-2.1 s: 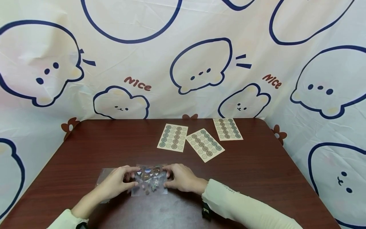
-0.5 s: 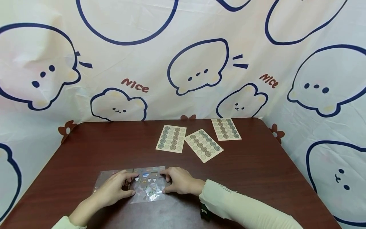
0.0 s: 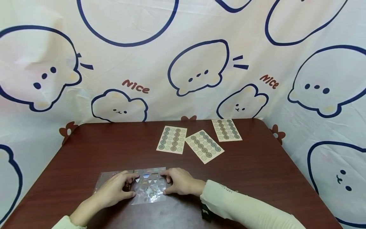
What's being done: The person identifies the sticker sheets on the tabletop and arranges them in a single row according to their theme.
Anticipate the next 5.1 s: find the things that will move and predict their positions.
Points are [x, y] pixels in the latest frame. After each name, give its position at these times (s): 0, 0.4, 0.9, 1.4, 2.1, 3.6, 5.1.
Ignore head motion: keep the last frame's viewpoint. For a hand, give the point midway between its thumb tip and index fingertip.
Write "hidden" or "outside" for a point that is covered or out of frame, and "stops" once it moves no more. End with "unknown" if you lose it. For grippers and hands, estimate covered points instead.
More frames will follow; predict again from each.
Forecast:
left hand: [135, 186] [135, 186] [135, 182] [138, 173] [145, 162] [147, 145] [158, 134]
right hand: [157, 184] [158, 184] [158, 181] [159, 175] [165, 163] [178, 142] [177, 137]

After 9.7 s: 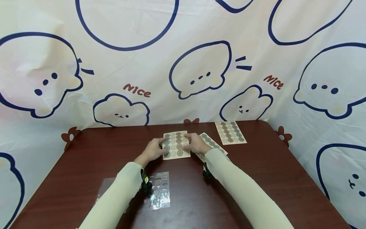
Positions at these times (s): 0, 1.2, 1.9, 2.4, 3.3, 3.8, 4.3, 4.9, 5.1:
beige sheet of round stickers: [176, 145] [176, 148] [174, 150] [175, 152] [177, 155] [176, 157] [178, 160] [182, 165] [183, 167]
left hand: [164, 144] [163, 146] [161, 148] [161, 150] [163, 153] [162, 155] [163, 158] [167, 163] [168, 165]
right hand: [179, 141] [179, 143] [177, 145] [178, 146] [180, 150] [181, 152] [182, 156] [186, 161] [188, 162]

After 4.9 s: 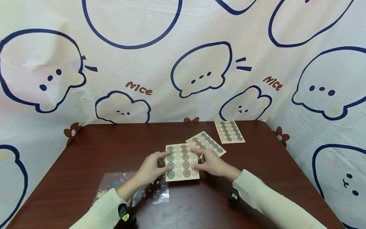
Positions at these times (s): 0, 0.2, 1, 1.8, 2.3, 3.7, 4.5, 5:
beige sheet of round stickers: [182, 162] [183, 163] [186, 172] [188, 180] stops
left hand: [167, 160] [168, 161] [171, 170] [174, 177] [173, 179] [172, 182] stops
right hand: [186, 158] [187, 159] [190, 168] [193, 176] [192, 178] [193, 181] stops

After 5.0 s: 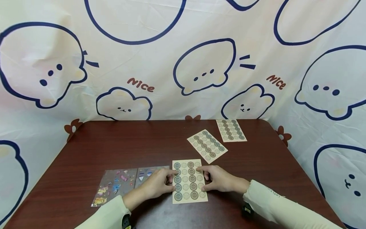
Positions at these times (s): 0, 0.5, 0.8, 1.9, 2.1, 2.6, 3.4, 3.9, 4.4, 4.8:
left hand: [173, 180] [174, 178] [174, 175] [176, 159] [176, 157] [176, 154] [180, 143] [182, 141] [185, 141] [187, 142]
right hand: [194, 180] [195, 177] [197, 171] [204, 154] [205, 152] [207, 149] [209, 144] stops

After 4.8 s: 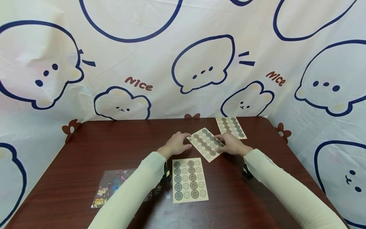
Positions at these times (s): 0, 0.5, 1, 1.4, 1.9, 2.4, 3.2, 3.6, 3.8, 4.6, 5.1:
beige sheet of round stickers: [207, 144] [205, 144] [203, 140] [203, 140] [203, 139] [202, 139] [201, 139] stops
right hand: [211, 143] [209, 143] [206, 141] [206, 141] [207, 140] [206, 141] [205, 142] [204, 141] [204, 141] [203, 140] [203, 138]

